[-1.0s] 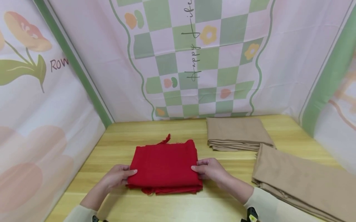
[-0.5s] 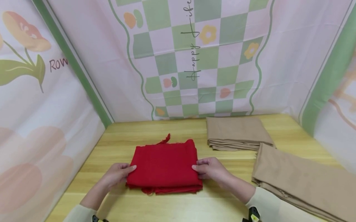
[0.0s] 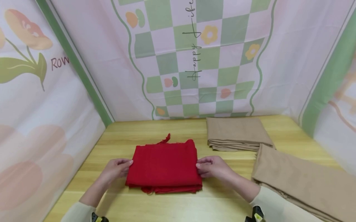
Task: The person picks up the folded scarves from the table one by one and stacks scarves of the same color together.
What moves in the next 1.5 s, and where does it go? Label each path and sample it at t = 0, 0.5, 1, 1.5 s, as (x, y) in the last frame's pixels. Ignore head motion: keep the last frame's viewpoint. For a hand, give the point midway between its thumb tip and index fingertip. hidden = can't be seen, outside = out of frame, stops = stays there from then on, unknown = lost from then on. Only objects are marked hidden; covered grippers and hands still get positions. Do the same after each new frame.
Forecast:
left hand: (139, 162) (134, 152) (148, 146) (176, 145)
right hand: (204, 164) (210, 159) (224, 153) (245, 149)

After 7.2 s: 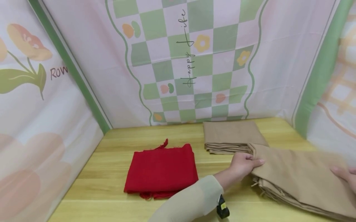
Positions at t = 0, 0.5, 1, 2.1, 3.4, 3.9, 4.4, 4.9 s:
folded tan scarf: (305, 181) (295, 175) (285, 172) (263, 172) (255, 176) stops
left hand: (268, 164) (263, 160) (252, 160) (231, 166) (226, 171) stops

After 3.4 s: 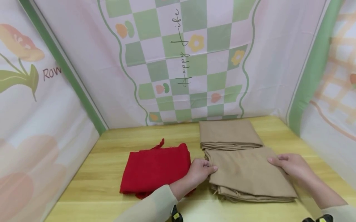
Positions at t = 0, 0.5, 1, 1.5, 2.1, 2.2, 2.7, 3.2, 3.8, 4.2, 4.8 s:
left hand: (221, 170) (222, 173) (222, 173) (222, 171) (224, 169) (224, 169) (219, 162) (216, 152) (215, 133) (212, 125) (210, 127)
right hand: (278, 159) (277, 162) (277, 163) (277, 162) (279, 162) (279, 162) (284, 158) (282, 147) (275, 131) (272, 127) (269, 128)

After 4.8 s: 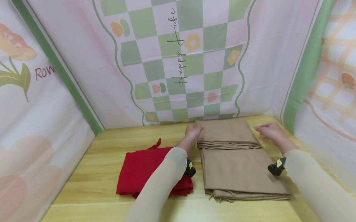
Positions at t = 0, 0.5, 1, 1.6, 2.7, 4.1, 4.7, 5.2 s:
left hand: (206, 126) (206, 131) (207, 134) (208, 135) (209, 135) (211, 127) (215, 125) (214, 124)
right hand: (264, 127) (263, 132) (258, 135) (258, 136) (255, 138) (256, 125) (255, 123) (255, 120)

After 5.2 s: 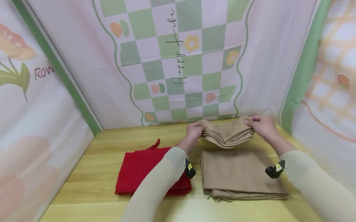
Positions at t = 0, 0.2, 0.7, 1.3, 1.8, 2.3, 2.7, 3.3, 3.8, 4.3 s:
folded tan scarf: (226, 133) (226, 133) (228, 133) (233, 133) (237, 138) (239, 144) (240, 148) (241, 152) (242, 156) (243, 158)
left hand: (213, 124) (213, 124) (213, 123) (216, 124) (216, 129) (217, 135) (217, 138) (218, 142) (218, 147) (218, 151)
right hand: (253, 120) (253, 120) (255, 119) (263, 120) (271, 125) (276, 131) (276, 135) (280, 139) (280, 143) (282, 148)

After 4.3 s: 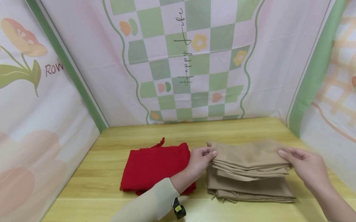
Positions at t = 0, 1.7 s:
left hand: (224, 151) (225, 161)
right hand: (290, 150) (293, 166)

